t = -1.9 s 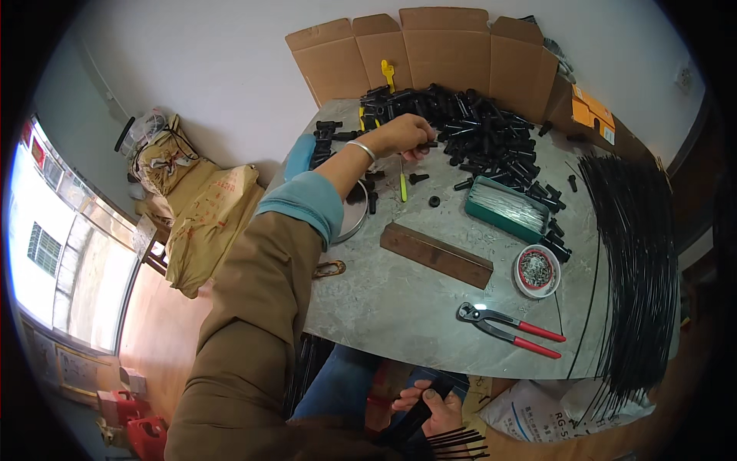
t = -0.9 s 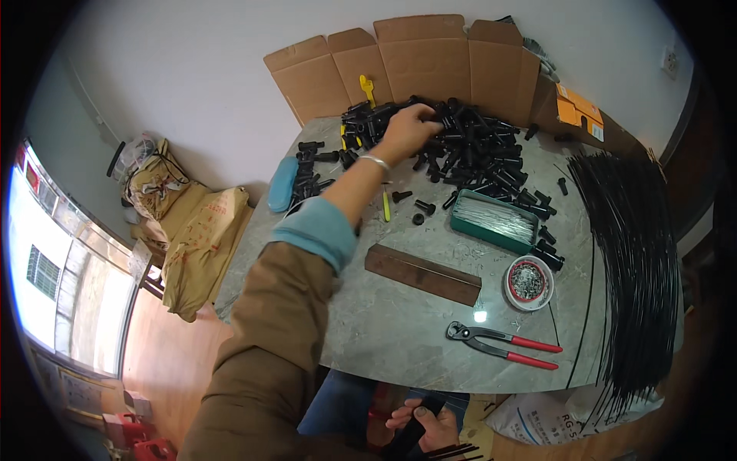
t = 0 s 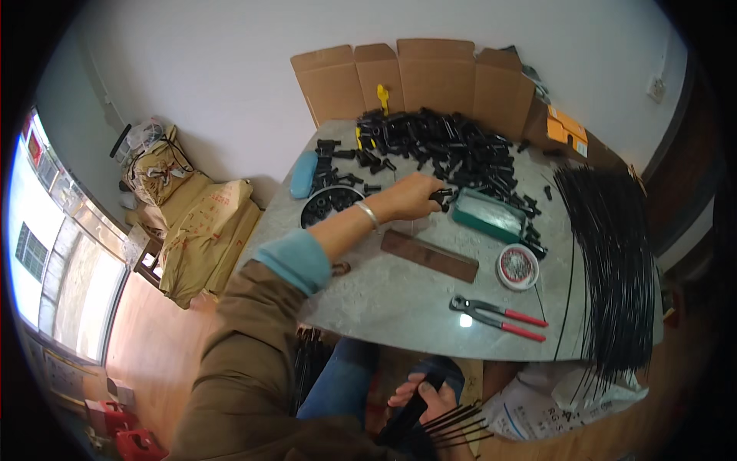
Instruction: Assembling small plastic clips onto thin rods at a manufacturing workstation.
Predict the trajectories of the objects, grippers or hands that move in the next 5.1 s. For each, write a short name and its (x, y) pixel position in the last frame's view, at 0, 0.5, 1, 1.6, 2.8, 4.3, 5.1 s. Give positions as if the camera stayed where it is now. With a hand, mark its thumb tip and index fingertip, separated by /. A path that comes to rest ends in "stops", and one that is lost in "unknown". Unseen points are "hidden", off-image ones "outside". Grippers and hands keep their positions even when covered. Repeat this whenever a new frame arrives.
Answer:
bundle of thin black rods: (408, 415) (379, 416) (358, 432) (364, 434) (362, 432) (374, 425) (372, 430)
black plastic tubular runner: (441, 196) (357, 342) (343, 352) (356, 353) (348, 352) (352, 373) (351, 382)
left hand: (434, 211)/(436, 201) (373, 354)/(379, 350) (362, 364)/(372, 355) (379, 371)/(384, 357) (375, 366)/(377, 356) (376, 386)/(380, 375) (372, 392)/(382, 379)
right hand: (422, 385)/(411, 376) (390, 386)/(381, 382) (369, 398)/(365, 394) (376, 400)/(374, 399) (374, 397)/(372, 396) (376, 397)/(372, 395) (377, 402)/(373, 402)

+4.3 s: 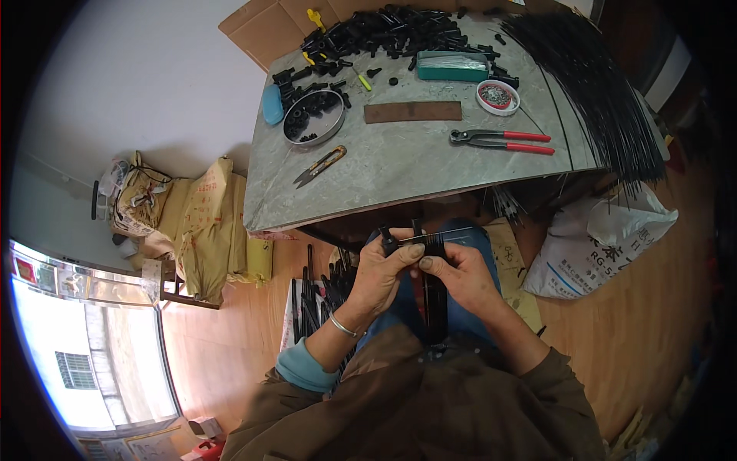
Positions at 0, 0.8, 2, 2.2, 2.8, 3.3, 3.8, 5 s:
black plastic tubular runner: (388, 241) (391, 247) (399, 252) (400, 255) (400, 256) (406, 206) (428, 210) (427, 210)
left hand: (417, 246)/(416, 235) (415, 250)/(420, 237) (423, 258)/(422, 253) (425, 262)/(424, 256) (428, 259)/(430, 255) (377, 182)/(412, 193) (433, 208)/(445, 201) (425, 209)/(442, 200)
right hand: (423, 261)/(418, 263) (426, 266)/(423, 273) (437, 270)/(427, 283) (436, 272)/(426, 283) (432, 269)/(436, 242) (432, 267)/(434, 246) (430, 263)/(435, 256) (432, 255)/(436, 253)

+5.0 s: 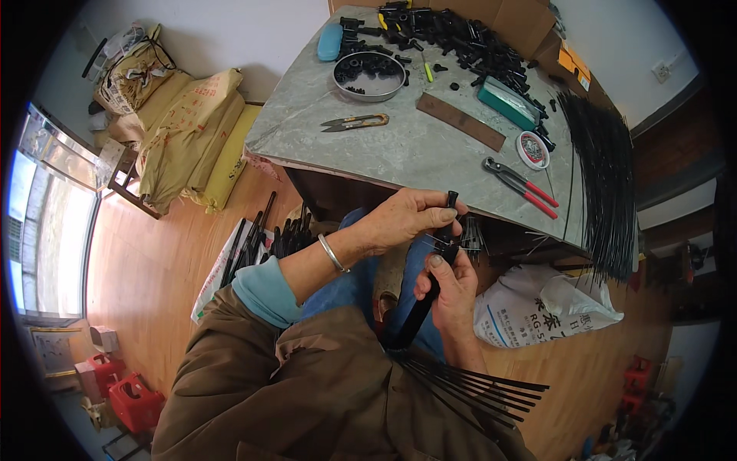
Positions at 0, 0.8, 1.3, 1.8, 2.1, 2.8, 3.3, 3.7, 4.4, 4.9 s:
bundle of thin black rods: (420, 304) (423, 302) (427, 302) (426, 303) (427, 305) (430, 304) (415, 274) (403, 270) (411, 274) (415, 279)
black plastic tubular runner: (449, 214) (444, 219) (447, 224) (448, 227) (447, 226) (454, 226) (460, 196) (439, 189) (438, 196) (440, 204)
left hand: (453, 213)/(464, 212) (438, 250)/(439, 233) (438, 255)/(444, 235) (440, 263)/(450, 246) (436, 256)/(446, 241) (430, 259)/(446, 231) (450, 226)/(444, 200) (433, 220)/(433, 205) (431, 227)/(431, 210) (440, 233)/(443, 219)
right hand: (435, 256)/(435, 255) (428, 259)/(426, 250) (425, 270)/(422, 266) (436, 275)/(422, 265) (435, 277)/(418, 268) (439, 266)/(431, 254) (435, 224)/(440, 210) (421, 234)/(428, 229) (420, 235)/(424, 249) (425, 242)/(425, 250)

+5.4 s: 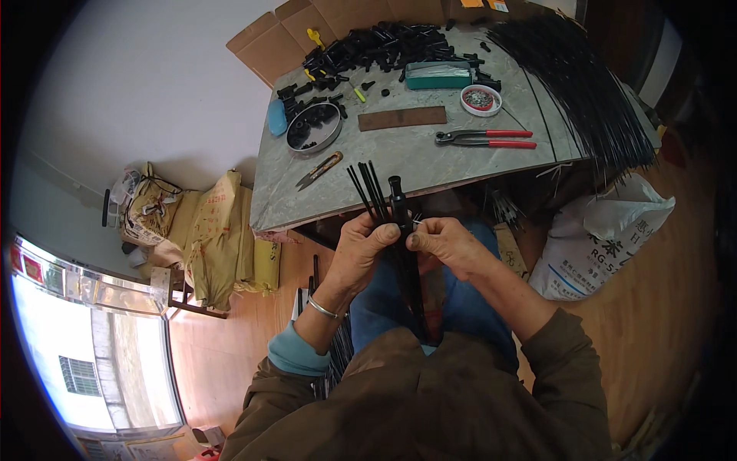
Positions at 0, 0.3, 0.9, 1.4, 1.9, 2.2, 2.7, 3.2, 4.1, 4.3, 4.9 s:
bundle of thin black rods: (407, 271) (406, 270) (414, 268) (404, 263) (405, 265) (404, 265) stops
left hand: (395, 227)/(402, 213) (394, 223)/(411, 215) (393, 216)/(427, 222) (385, 205)/(410, 213) (391, 212)/(418, 225) (391, 212)/(420, 221) (395, 208)/(400, 205) (390, 207)/(397, 209) (389, 202)/(397, 205) (391, 205)/(403, 206) (393, 207)/(403, 207)
right hand: (405, 239)/(415, 243) (401, 238)/(412, 228) (406, 244)/(416, 224) (407, 230)/(413, 235) (411, 232)/(416, 244) (410, 227)/(420, 234) (406, 229)/(411, 234) stops

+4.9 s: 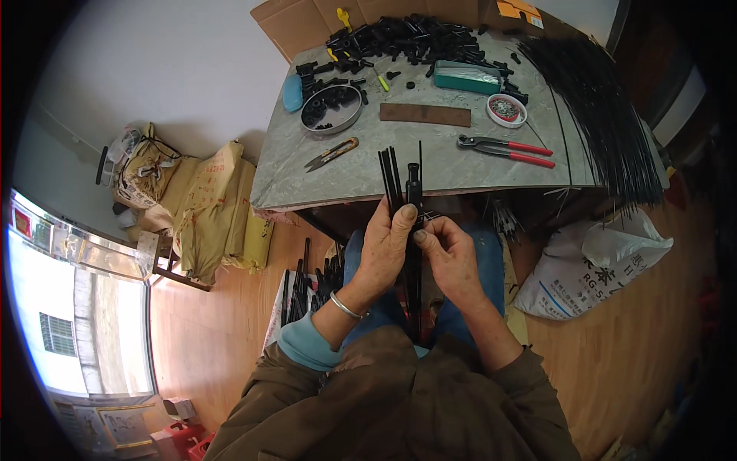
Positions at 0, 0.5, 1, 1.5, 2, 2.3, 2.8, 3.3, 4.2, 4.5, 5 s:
bundle of thin black rods: (411, 259) (411, 261) (418, 262) (415, 260) (411, 260) (412, 258) (433, 267) (404, 245) stops
black plastic tubular runner: (413, 189) (418, 192) (416, 189) (410, 190) (409, 191) (410, 191) (452, 214) (408, 186) (413, 182) (415, 182) (417, 190)
red-handled pincers: (506, 149) (506, 149) (506, 149) (506, 149) (506, 149) (506, 149) (506, 149) (497, 148) (471, 228) (472, 228) (473, 254)
left hand: (410, 205)/(417, 205) (409, 208)/(418, 206) (405, 204)/(421, 210) (402, 204)/(416, 212) (402, 204)/(415, 215) (400, 205)/(414, 216) (435, 221)/(447, 235) (398, 194)/(423, 216) (404, 190)/(423, 211) (406, 192)/(425, 212) (409, 197)/(429, 218)
right hand: (416, 232)/(421, 236) (419, 235)/(429, 240) (416, 237)/(432, 218) (427, 223)/(434, 215) (443, 218)/(444, 223) (438, 225)/(436, 232) (418, 179)/(419, 186) (507, 158)/(515, 151) (491, 242)/(491, 221) (498, 241)/(494, 226) (486, 291)/(484, 285)

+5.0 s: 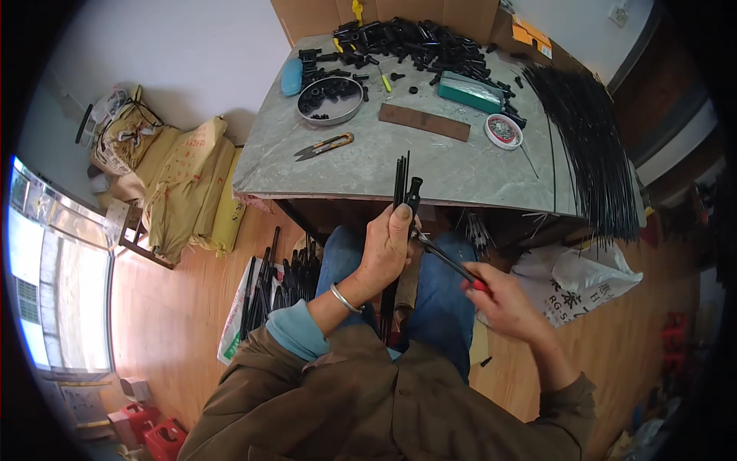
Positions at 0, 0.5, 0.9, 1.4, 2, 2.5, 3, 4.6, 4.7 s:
bundle of thin black rods: (395, 254) (398, 258) (396, 260) (396, 264) (402, 264) (407, 262) stops
black plastic tubular runner: (413, 197) (416, 205) (416, 206) (418, 208) (425, 209) (425, 209) (432, 210) (422, 203) (419, 198)
red-handled pincers: (457, 267) (452, 297) (455, 294) (454, 294) (456, 298) (478, 293) (472, 285) (463, 290) (466, 278)
left hand: (407, 203)/(419, 226) (405, 211)/(417, 238) (407, 214)/(420, 241) (402, 212)/(420, 240) (408, 212)/(426, 247) (410, 210)/(430, 247) (418, 214)/(433, 248) (426, 213)/(430, 231) (421, 210)/(429, 230)
right hand: (466, 304)/(464, 299) (462, 316)/(459, 319) (469, 310)/(462, 305) (469, 313)/(460, 302) (457, 317)/(450, 326) (475, 319)/(489, 328) (483, 309)/(499, 303) (468, 326)/(460, 304) (470, 313)/(466, 288)

